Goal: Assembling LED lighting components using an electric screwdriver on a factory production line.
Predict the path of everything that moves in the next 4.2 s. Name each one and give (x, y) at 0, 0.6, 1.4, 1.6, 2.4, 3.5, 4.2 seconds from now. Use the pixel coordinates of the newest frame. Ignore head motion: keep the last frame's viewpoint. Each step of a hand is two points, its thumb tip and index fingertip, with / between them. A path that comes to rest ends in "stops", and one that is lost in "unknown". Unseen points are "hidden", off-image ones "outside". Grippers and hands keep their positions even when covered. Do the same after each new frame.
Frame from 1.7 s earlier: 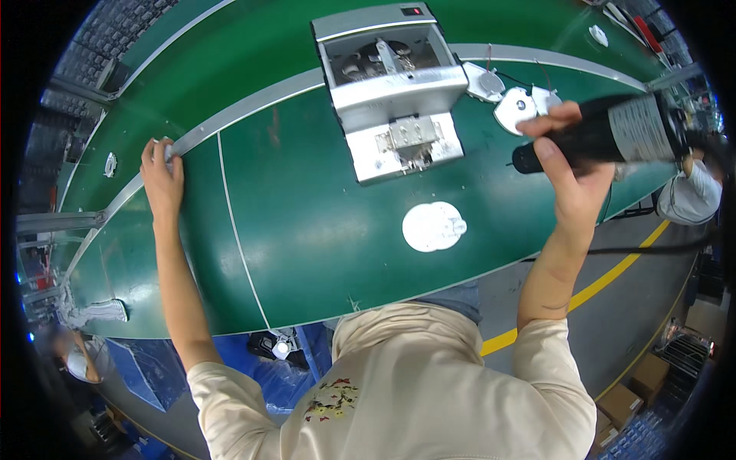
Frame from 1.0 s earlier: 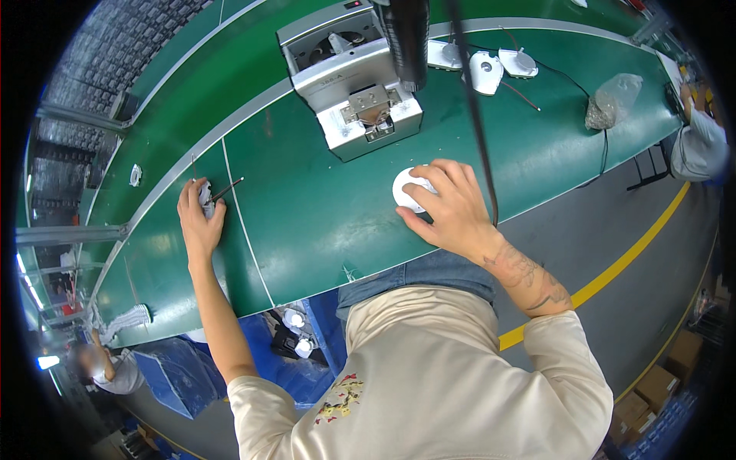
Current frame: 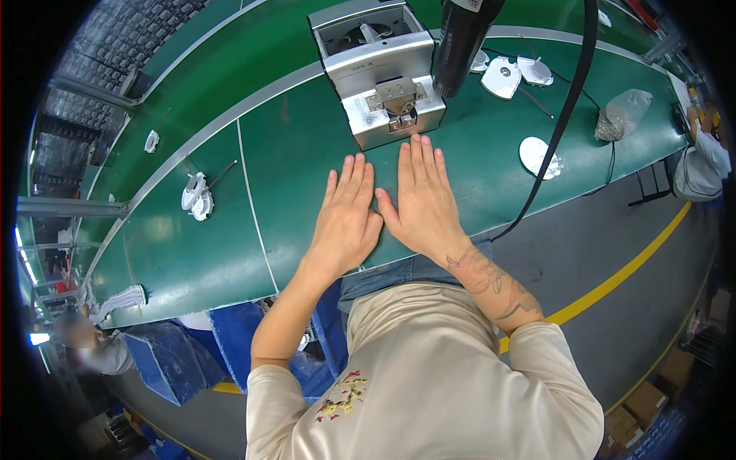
long row of overlapping white plates: (123, 299) (123, 299) (123, 299) (123, 299) (123, 299) (126, 305) (140, 295)
left hand: (369, 213)/(366, 166) (368, 301)/(393, 297) (355, 281)/(374, 277) (294, 200)/(306, 171) outside (132, 321)/(134, 321) (129, 308)/(131, 317)
right hand: (386, 192)/(412, 146) (371, 196)/(368, 162) (379, 331)/(359, 326) (372, 300)/(353, 286) (379, 247)/(357, 206) (151, 306)/(135, 276) (156, 294)/(140, 271)

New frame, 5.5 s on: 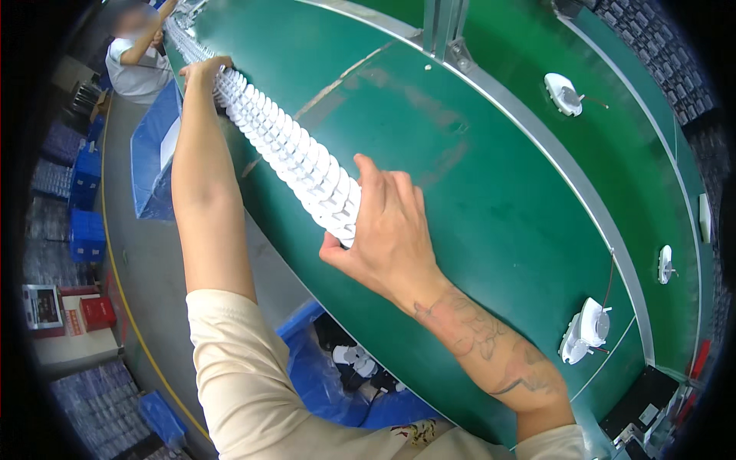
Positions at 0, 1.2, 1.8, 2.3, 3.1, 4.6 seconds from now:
long row of overlapping white plates: (290, 155) (295, 163) (479, 383) outside outside (586, 457)
left hand: (226, 63)/(181, 83) (240, 92)/(192, 110) (356, 263)/(385, 195) (504, 432)/(552, 414) (562, 446)/(592, 435) (556, 438)/(588, 426)
right hand: (340, 233)/(364, 162) (350, 247)/(378, 184) (486, 391)/(535, 356) outside (568, 453)/(603, 436) outside/(612, 450)

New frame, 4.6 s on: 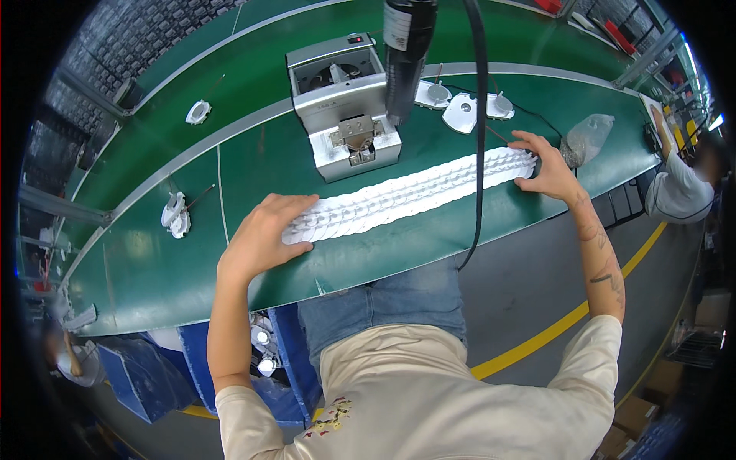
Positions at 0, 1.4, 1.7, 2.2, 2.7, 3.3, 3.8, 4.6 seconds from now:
black electric screwdriver: (406, 55) (406, 55) (406, 55) (406, 55) (406, 55) (404, 65) (436, 82) (337, 92)
white LED housing with wire: (198, 112) (218, 97) (171, 218) (190, 247) (243, 253) (293, 224) (302, 219) (303, 216)
white LED housing with wire: hidden (469, 7) (521, 350) (210, 179) stops
left hand: (304, 246)/(314, 199) (227, 97)/(212, 80) (167, 215)/(169, 202) (202, 223)/(184, 223) (270, 262)/(260, 243) (324, 256)/(323, 234) (327, 253)/(325, 234) (328, 252)/(329, 231)
right hand: (523, 181)/(515, 134) (462, 8)/(475, 0) (464, 352)/(542, 217) (237, 204)/(239, 153) (408, 137)/(455, 81) (406, 91)/(435, 47) (461, 61)/outside (363, 70)/(350, 32)

